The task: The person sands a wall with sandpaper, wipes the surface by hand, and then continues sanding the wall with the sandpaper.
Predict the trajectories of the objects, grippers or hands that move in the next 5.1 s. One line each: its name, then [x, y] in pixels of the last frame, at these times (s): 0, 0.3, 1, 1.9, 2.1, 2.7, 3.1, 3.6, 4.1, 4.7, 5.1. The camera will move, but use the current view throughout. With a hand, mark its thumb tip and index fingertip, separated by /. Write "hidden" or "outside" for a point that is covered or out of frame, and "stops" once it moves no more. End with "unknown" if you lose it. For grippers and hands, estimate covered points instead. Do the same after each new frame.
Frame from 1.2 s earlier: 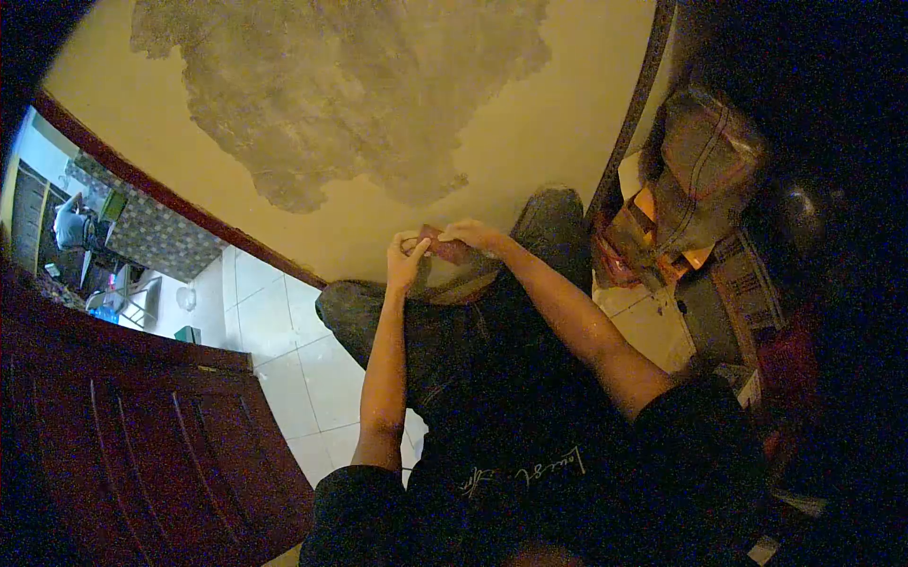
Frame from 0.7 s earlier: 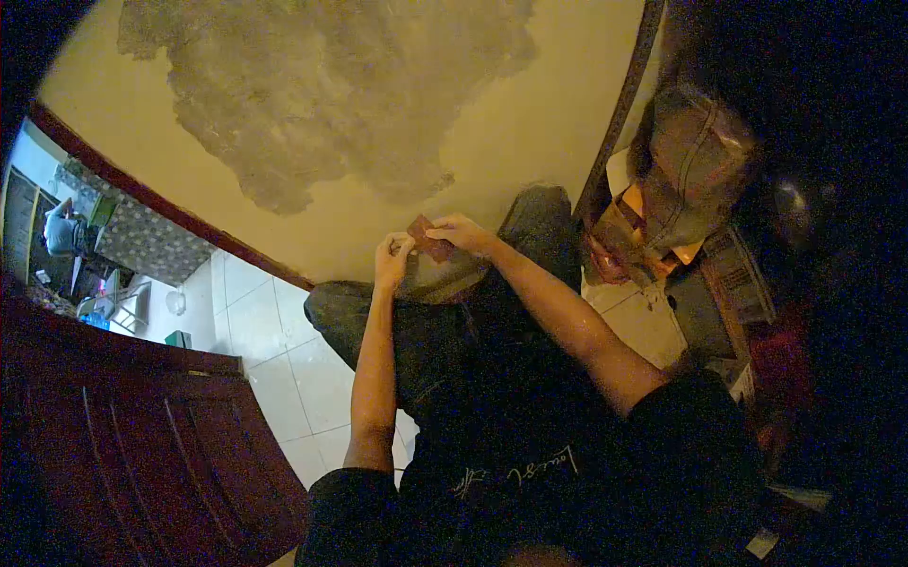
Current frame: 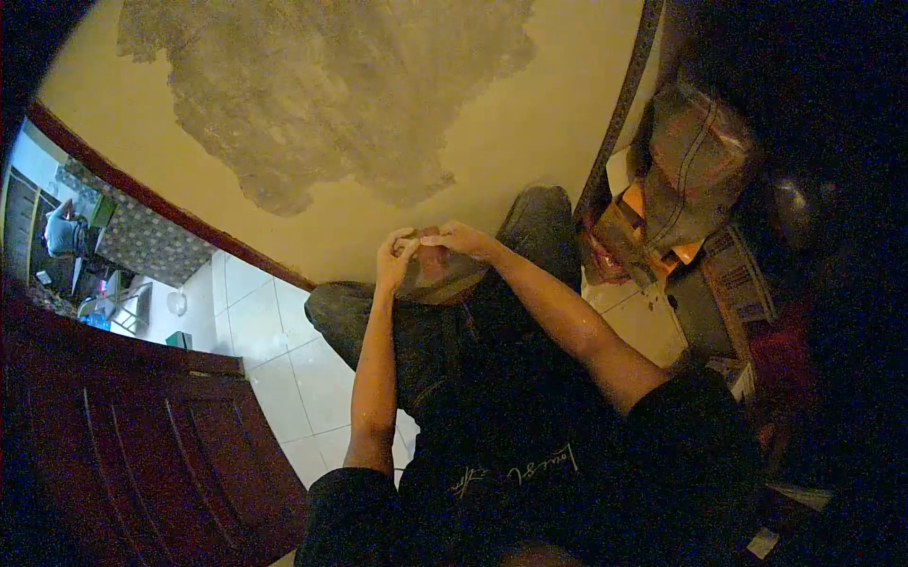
left hand: [416, 240]/[412, 231] [417, 241]/[415, 234] [410, 236]/[413, 238] [414, 241]/[419, 241] [416, 242]/[421, 241] [418, 244]/[421, 245] stops

